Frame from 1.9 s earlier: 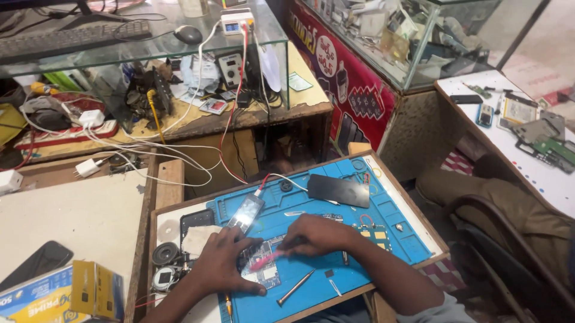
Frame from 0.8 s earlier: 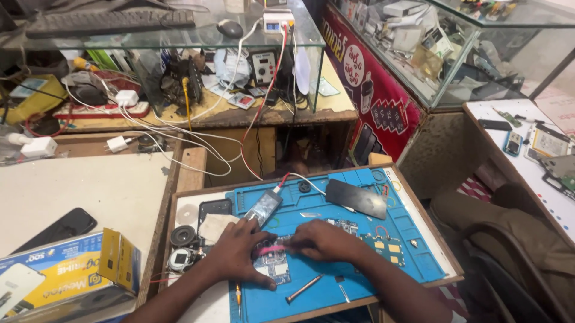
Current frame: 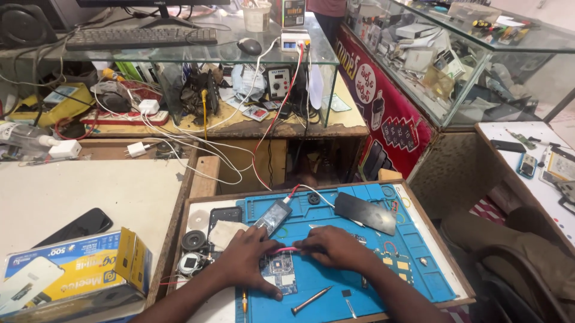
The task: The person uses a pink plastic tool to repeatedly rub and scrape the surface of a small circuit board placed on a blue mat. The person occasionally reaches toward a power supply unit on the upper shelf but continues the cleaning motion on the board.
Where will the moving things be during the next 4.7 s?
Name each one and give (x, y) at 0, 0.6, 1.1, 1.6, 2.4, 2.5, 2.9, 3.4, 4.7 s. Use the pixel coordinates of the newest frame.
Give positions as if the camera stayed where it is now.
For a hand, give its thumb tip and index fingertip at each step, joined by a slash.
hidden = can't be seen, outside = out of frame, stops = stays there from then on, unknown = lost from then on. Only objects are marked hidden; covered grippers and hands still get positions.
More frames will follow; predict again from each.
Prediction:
pink toothbrush: (293, 249) (290, 250) (287, 256) (288, 249) (299, 272) (298, 271) (295, 274) (302, 262) (289, 261)
right hand: (305, 258)/(293, 250) (302, 258)/(290, 249) (304, 259)/(292, 250) (304, 258)/(292, 249) (312, 274)/(305, 267) (313, 274)/(305, 267) (315, 272)/(307, 266) (312, 267)/(306, 260) (311, 263)/(302, 255)

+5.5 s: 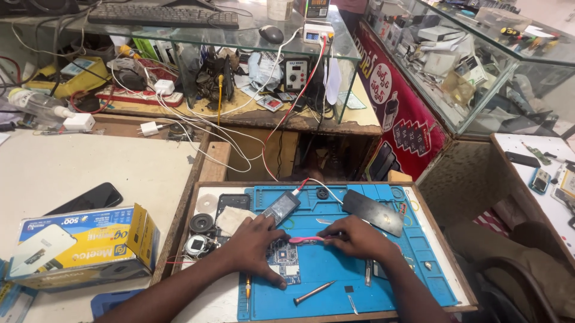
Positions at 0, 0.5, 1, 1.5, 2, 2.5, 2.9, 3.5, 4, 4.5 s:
pink toothbrush: (311, 239) (308, 239) (317, 236) (311, 236) (320, 238) (308, 240) (301, 243) (292, 256) (288, 248) (291, 240)
right hand: (321, 246)/(312, 239) (325, 245)/(317, 236) (330, 243)/(322, 234) (333, 242)/(323, 234) (334, 244)/(324, 236) (331, 245)/(322, 238) (320, 250)/(311, 241) (314, 258)/(303, 251) (303, 255)/(291, 247) (306, 250)/(292, 241)

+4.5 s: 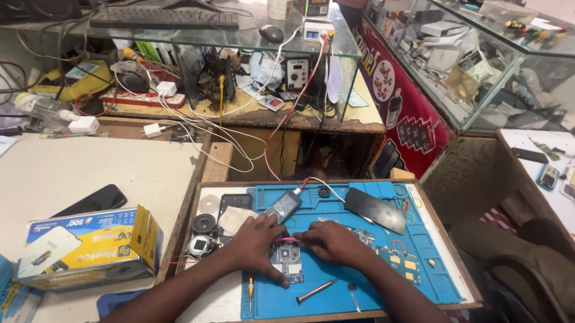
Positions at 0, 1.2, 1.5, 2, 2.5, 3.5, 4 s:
pink toothbrush: (293, 240) (288, 258) (288, 257) (291, 242) (292, 256) (296, 244) (287, 247)
left hand: (282, 289)/(281, 239) (282, 290)/(281, 239) (282, 289)/(280, 238) (282, 289)/(281, 240) (283, 290)/(281, 239) (282, 291)/(282, 241) (262, 249)/(273, 233)
right hand: (307, 250)/(294, 241) (301, 260)/(290, 252) (301, 260)/(290, 253) (304, 254)/(292, 243) (305, 259)/(293, 252) (307, 255)/(296, 246) (306, 257)/(293, 247)

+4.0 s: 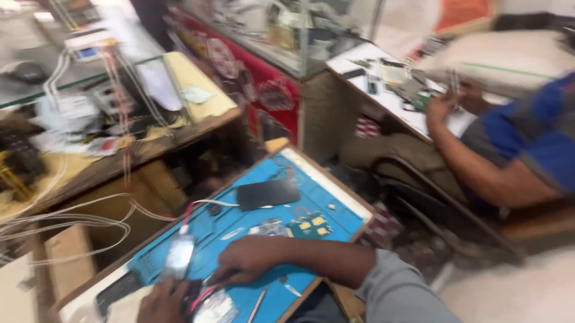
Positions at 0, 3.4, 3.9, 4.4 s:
pink toothbrush: (207, 293) (219, 281) (222, 270) (212, 287)
left hand: (193, 303)/(195, 279) (184, 282)/(189, 268) (189, 305)/(190, 281) outside/(192, 288)
right hand: (230, 288)/(214, 288) (232, 279)/(220, 278) (235, 274)/(225, 271) (235, 275)/(222, 273)

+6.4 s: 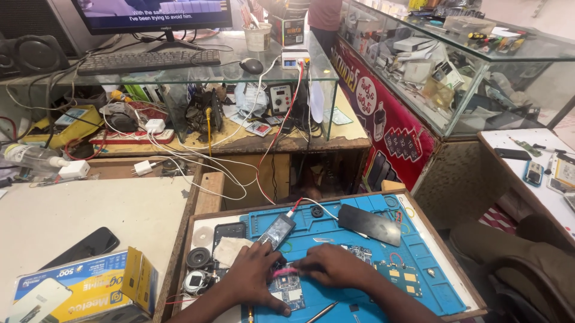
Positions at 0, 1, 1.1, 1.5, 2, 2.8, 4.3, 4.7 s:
pink toothbrush: (291, 270) (290, 267) (288, 288) (291, 264) (296, 267) (290, 278) (305, 276) (312, 272)
right hand: (303, 279)/(291, 273) (305, 277)/(292, 270) (304, 284)/(293, 280) (303, 272)/(292, 263) (306, 276)/(295, 268) (305, 284)/(295, 278) (329, 273)/(319, 266) (330, 273)/(323, 266)

